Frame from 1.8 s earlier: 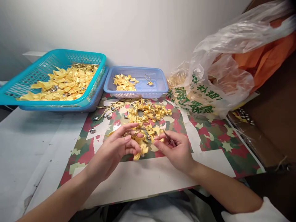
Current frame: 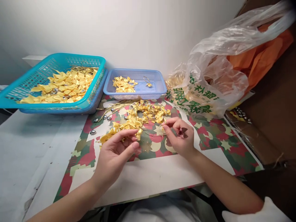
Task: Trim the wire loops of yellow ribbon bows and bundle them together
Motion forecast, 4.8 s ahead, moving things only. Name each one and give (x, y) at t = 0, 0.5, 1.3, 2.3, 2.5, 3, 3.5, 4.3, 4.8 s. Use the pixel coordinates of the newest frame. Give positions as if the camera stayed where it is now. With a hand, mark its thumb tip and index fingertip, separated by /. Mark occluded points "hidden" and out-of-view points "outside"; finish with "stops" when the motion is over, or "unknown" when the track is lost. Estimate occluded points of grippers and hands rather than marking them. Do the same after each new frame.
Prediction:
dark thread snips: (182, 133) (183, 138) (190, 125) (188, 127) (189, 129) (182, 149) (174, 163) (153, 142) (152, 143)
bundle of yellow ribbon bows: (118, 131) (114, 132) (103, 132) (102, 133) (103, 131) (112, 138) (117, 137) (117, 136) (121, 136)
yellow ribbon bow with wire loop: (159, 129) (152, 132) (157, 130) (155, 132) (156, 134) (147, 145) (143, 139) (139, 140) (140, 141)
left hand: (138, 142)/(137, 133) (133, 132)/(129, 124) (127, 130)/(127, 121) (130, 131)/(123, 116) (131, 134)/(127, 118) (142, 146)/(141, 131) (144, 144)/(142, 136) (143, 144)/(135, 144) (144, 144)/(137, 143)
right hand: (166, 126)/(179, 136) (162, 134)/(177, 142) (167, 131)/(179, 136) (166, 131)/(178, 137) (167, 133)/(179, 139) (160, 150)/(173, 155) (159, 157)/(167, 162) (150, 146)/(152, 149) (148, 145)/(152, 151)

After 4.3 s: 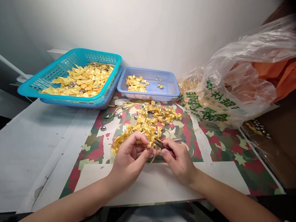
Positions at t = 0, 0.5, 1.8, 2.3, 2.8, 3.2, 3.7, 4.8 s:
dark thread snips: (163, 146) (163, 147) (176, 141) (174, 133) (189, 137) (170, 149) (168, 149) (167, 149)
bundle of yellow ribbon bows: (129, 136) (134, 136) (142, 138) (142, 140) (139, 138) (132, 136) stops
yellow ribbon bow with wire loop: (152, 142) (152, 144) (163, 153) (163, 152) (161, 151) stops
left hand: (155, 147)/(147, 146) (157, 147)/(149, 145) (159, 150)/(157, 148) (163, 155)/(155, 152) (160, 150)/(162, 146) (157, 149)/(160, 143) stops
right hand: (161, 150)/(161, 153) (159, 149)/(162, 155) (169, 147)/(168, 152) (168, 138)/(166, 142) (190, 138)/(178, 140) (167, 153)/(163, 143) (165, 152)/(163, 143) (168, 151)/(166, 144)

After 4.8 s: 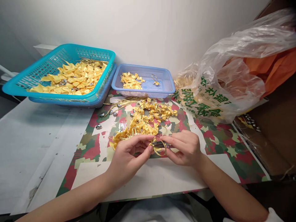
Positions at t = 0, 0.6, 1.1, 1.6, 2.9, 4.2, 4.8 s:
dark thread snips: (163, 145) (166, 144) (192, 136) (174, 147) (171, 177) (185, 133) (177, 148)
bundle of yellow ribbon bows: (129, 133) (129, 132) (136, 139) (139, 142) (135, 137) (135, 134) (135, 134)
yellow ribbon bow with wire loop: (156, 146) (155, 145) (160, 147) (157, 150) (149, 144) (154, 142) (155, 139)
left hand: (152, 147)/(155, 139) (152, 146)/(155, 139) (158, 152)/(157, 139) (165, 165)/(157, 138) (155, 142)/(156, 144) (151, 140)/(155, 134) (156, 146)/(152, 138)
right hand: (163, 146)/(161, 140) (164, 146)/(165, 141) (167, 143)/(185, 145) (162, 153)/(172, 154) (162, 154)/(165, 165) (162, 141)/(177, 144) (174, 153)/(173, 151)

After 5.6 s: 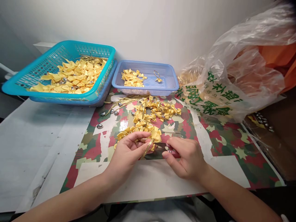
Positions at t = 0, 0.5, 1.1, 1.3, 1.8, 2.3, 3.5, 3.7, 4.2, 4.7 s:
right hand: (166, 149)/(174, 156) (165, 147)/(173, 155) (164, 144)/(172, 154) (164, 144)/(173, 154) (164, 143)/(172, 153) (164, 147)/(172, 150) (163, 147)/(169, 149) stops

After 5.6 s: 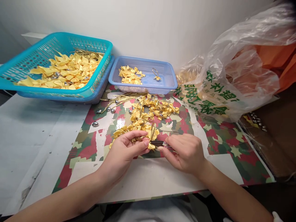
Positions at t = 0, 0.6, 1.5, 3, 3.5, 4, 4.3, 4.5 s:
dark thread snips: (162, 144) (174, 138) (182, 126) (184, 126) (191, 121) (156, 135) (153, 135) (153, 137)
bundle of yellow ribbon bows: (128, 131) (132, 134) (149, 147) (135, 141) (137, 138) (133, 132) (133, 129) (133, 129)
yellow ribbon bow with wire loop: (152, 138) (155, 145) hidden hidden hidden hidden hidden hidden
yellow ribbon bow with wire loop: hidden hidden hidden (151, 146) (153, 141) (148, 137) (146, 132) (146, 132)
left hand: (152, 140)/(147, 134) (155, 145)/(151, 140) (150, 145)/(148, 136) (151, 141)/(149, 141) (152, 144)/(144, 143) (150, 139)/(144, 130) (145, 138)/(139, 133) (144, 138)/(139, 133)
right hand: (161, 146)/(169, 151) (156, 148)/(171, 144) (164, 131)/(175, 133) (162, 144)/(179, 140) (169, 137)/(183, 133) (159, 140)/(160, 148) (155, 138)/(156, 149) (157, 139)/(156, 149)

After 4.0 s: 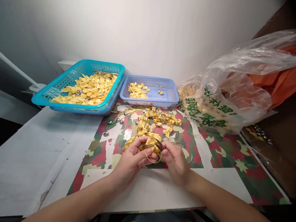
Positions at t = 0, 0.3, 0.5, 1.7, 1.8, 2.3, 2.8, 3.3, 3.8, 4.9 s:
dark thread snips: (160, 146) (157, 145) (158, 147) (158, 149) (158, 149) (158, 150) (158, 150) (158, 150) (158, 149) (163, 138)
left hand: (155, 149)/(149, 140) (151, 148)/(145, 142) (150, 148)/(145, 143) (150, 149)/(146, 150) stops
right hand: (163, 149)/(164, 158) (159, 148)/(160, 159) (162, 149)/(160, 158) (162, 151)/(163, 154) (163, 151)/(164, 154) (163, 151)/(165, 155) (162, 150)/(166, 158) (160, 149)/(166, 157) (161, 149)/(167, 157) (166, 143)/(172, 150)

